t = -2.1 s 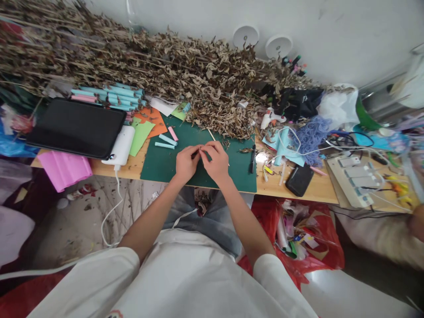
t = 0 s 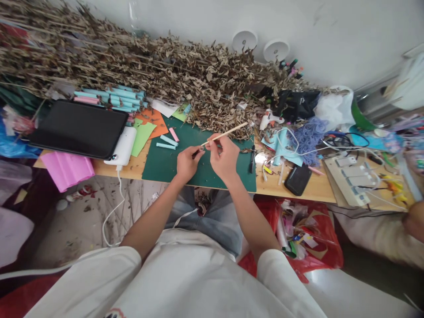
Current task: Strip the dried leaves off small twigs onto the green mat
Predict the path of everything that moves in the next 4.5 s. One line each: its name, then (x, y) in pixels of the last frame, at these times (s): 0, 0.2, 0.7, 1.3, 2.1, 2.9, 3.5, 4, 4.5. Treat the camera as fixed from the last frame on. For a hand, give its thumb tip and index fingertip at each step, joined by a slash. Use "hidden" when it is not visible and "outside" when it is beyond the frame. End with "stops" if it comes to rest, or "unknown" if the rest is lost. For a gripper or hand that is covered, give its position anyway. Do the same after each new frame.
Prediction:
thin wooden stick: (225, 134) (225, 134) (220, 134) (220, 133) (227, 131) (226, 150) stops
small pink paper tube: (199, 150) (200, 149) (200, 151) (200, 150) (198, 149) (200, 150) (158, 121) (152, 121) (152, 121)
small twig with dried leaves: hidden hidden hidden hidden hidden hidden hidden (231, 125) (243, 120)
left hand: (203, 152)/(204, 149) (203, 152)/(204, 149) (203, 151)/(205, 149) (203, 152)/(205, 149) (201, 151)/(203, 145) (202, 147)/(203, 145) (162, 123)/(163, 116) (208, 158)/(209, 154) (207, 143)/(209, 140)
right hand: (211, 141)/(208, 141) (211, 141)/(208, 141) (211, 142)/(207, 143) (210, 141)/(207, 142) (226, 147)/(223, 146) (204, 157)/(202, 151) (219, 162)/(217, 157) (234, 130)/(231, 120) (243, 118)/(242, 111)

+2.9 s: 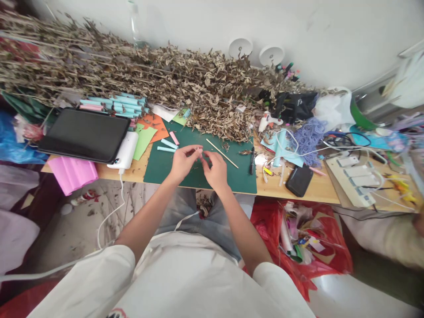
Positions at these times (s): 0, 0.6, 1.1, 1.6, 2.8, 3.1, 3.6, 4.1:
small pink paper tube: (199, 152) (159, 125) (153, 125) stops
small twig with dried leaves: hidden hidden (230, 127) (241, 122) (212, 149) (214, 151) (211, 152) (213, 155)
left hand: (201, 149)/(202, 147) (162, 127)/(164, 120) (208, 160)/(209, 157) (206, 145)/(208, 142) (213, 143)/(215, 142) (217, 156)/(219, 145) (209, 156)/(214, 144) (209, 158)/(212, 154)
right hand: (204, 159)/(202, 153) (219, 164)/(217, 159) (233, 132)/(230, 123) (241, 120)/(240, 113) (215, 154)/(215, 151) (226, 157)/(222, 146) (214, 156)/(211, 150) (218, 163)/(217, 158)

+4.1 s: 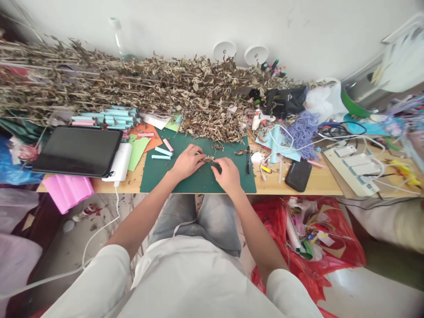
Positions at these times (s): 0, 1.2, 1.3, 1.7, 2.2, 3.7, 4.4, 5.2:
small twig with dried leaves: (208, 159) (206, 157) (206, 158) (205, 157) (203, 155) stops
left hand: (205, 162)/(207, 158) (204, 161)/(206, 153) (204, 161)/(206, 151) (203, 159)/(208, 154) (202, 158)/(208, 152) stops
right hand: (214, 166)/(213, 162) (210, 161)/(205, 156) (211, 160)/(206, 157) (207, 158)/(204, 156) (206, 156)/(203, 154) (205, 158)/(201, 156) (211, 155)/(206, 156) (204, 156)/(200, 157)

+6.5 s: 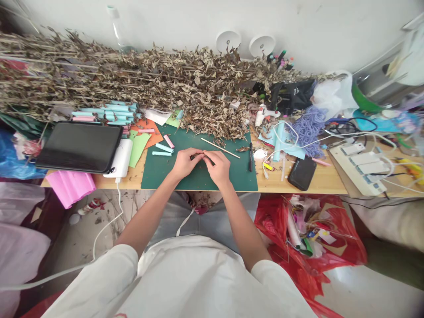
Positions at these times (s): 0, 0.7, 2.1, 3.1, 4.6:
left hand: (204, 155)/(205, 154) (204, 156)/(204, 156) (199, 154)/(199, 147) (202, 156)/(203, 153) (202, 158)/(203, 157)

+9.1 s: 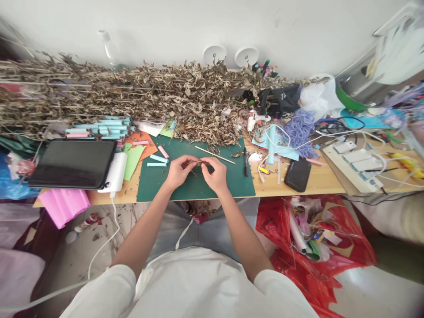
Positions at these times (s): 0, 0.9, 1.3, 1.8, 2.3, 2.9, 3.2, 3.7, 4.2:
right hand: (203, 164)/(199, 161) (202, 164)/(199, 164) (200, 166)/(198, 167) (202, 164)/(199, 159) (200, 167)/(198, 170) (201, 165)/(197, 160) (200, 165)/(197, 166) stops

